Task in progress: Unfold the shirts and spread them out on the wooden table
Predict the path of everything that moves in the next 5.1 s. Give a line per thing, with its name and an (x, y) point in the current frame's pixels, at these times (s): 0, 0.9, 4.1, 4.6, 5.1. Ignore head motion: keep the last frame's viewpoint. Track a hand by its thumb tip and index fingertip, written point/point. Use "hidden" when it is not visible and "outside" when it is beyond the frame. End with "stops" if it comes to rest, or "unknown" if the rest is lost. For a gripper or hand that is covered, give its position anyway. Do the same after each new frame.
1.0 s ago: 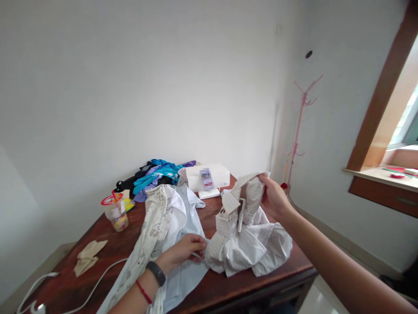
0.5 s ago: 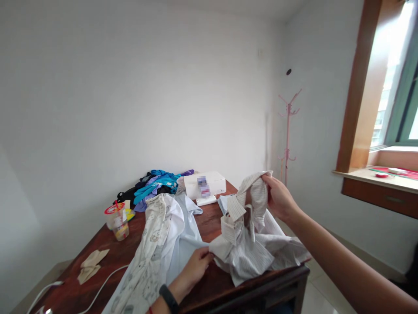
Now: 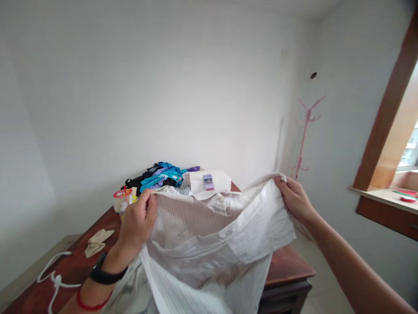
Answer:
white striped shirt: (212, 244) (215, 257) hidden (165, 234) (162, 229)
left hand: (156, 194)/(158, 198) (180, 212)/(179, 217) unknown
right hand: (275, 178)/(275, 188) (243, 197)/(243, 205) (215, 241)/(209, 236) (235, 219)/(234, 217) (236, 217)/(235, 220)

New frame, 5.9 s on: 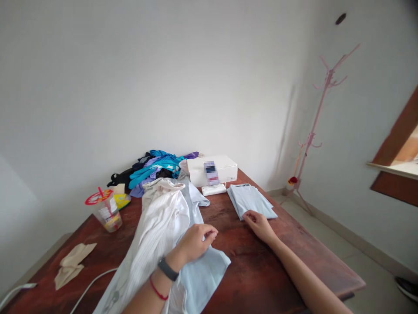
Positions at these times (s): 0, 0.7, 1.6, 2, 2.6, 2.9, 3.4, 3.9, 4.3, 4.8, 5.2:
left hand: (216, 234)/(221, 236) (213, 235)/(215, 239) (211, 230)/(214, 238) (213, 232)/(214, 240) (214, 238)/(216, 243) (214, 243)/(217, 244) (215, 244)/(218, 243) (217, 245)/(219, 244) (217, 239)/(220, 244) stops
right hand: (244, 215)/(244, 221) (241, 219)/(245, 224) (240, 220)/(242, 225) (241, 217)/(241, 224) (239, 218)/(241, 223) (240, 219)/(242, 224) (239, 220)/(241, 225) (240, 222)/(242, 228) (239, 224)/(241, 229) (239, 208)/(241, 202) (242, 212)/(245, 203)

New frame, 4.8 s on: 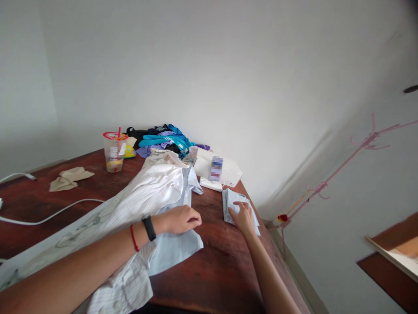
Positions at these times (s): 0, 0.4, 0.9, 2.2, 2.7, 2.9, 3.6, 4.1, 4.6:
light blue shirt with black label: (239, 208) (241, 210) (246, 202) hidden hidden (231, 275) (234, 270) (190, 238) (194, 236)
left hand: (199, 223)/(201, 228) (201, 223)/(201, 228) (202, 221)/(204, 224) (203, 239)/(214, 217) (206, 215)/(211, 189) (203, 207)/(209, 186) (203, 220)/(198, 226) (166, 170)/(170, 173) (187, 201)/(205, 198)
right hand: (229, 208)/(232, 205) (229, 214)/(234, 208) (258, 207)/(257, 209) unknown

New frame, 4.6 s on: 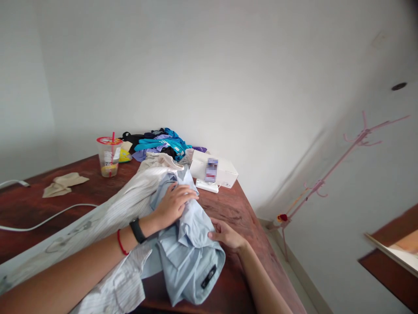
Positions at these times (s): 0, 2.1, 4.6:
light blue shirt with black label: (188, 237) (195, 240) (206, 217)
left hand: (180, 203)/(197, 199) (194, 213)/(190, 220) (193, 219)/(180, 222)
right hand: (210, 236)/(200, 221) (218, 209)/(206, 212) (231, 204)/(224, 205)

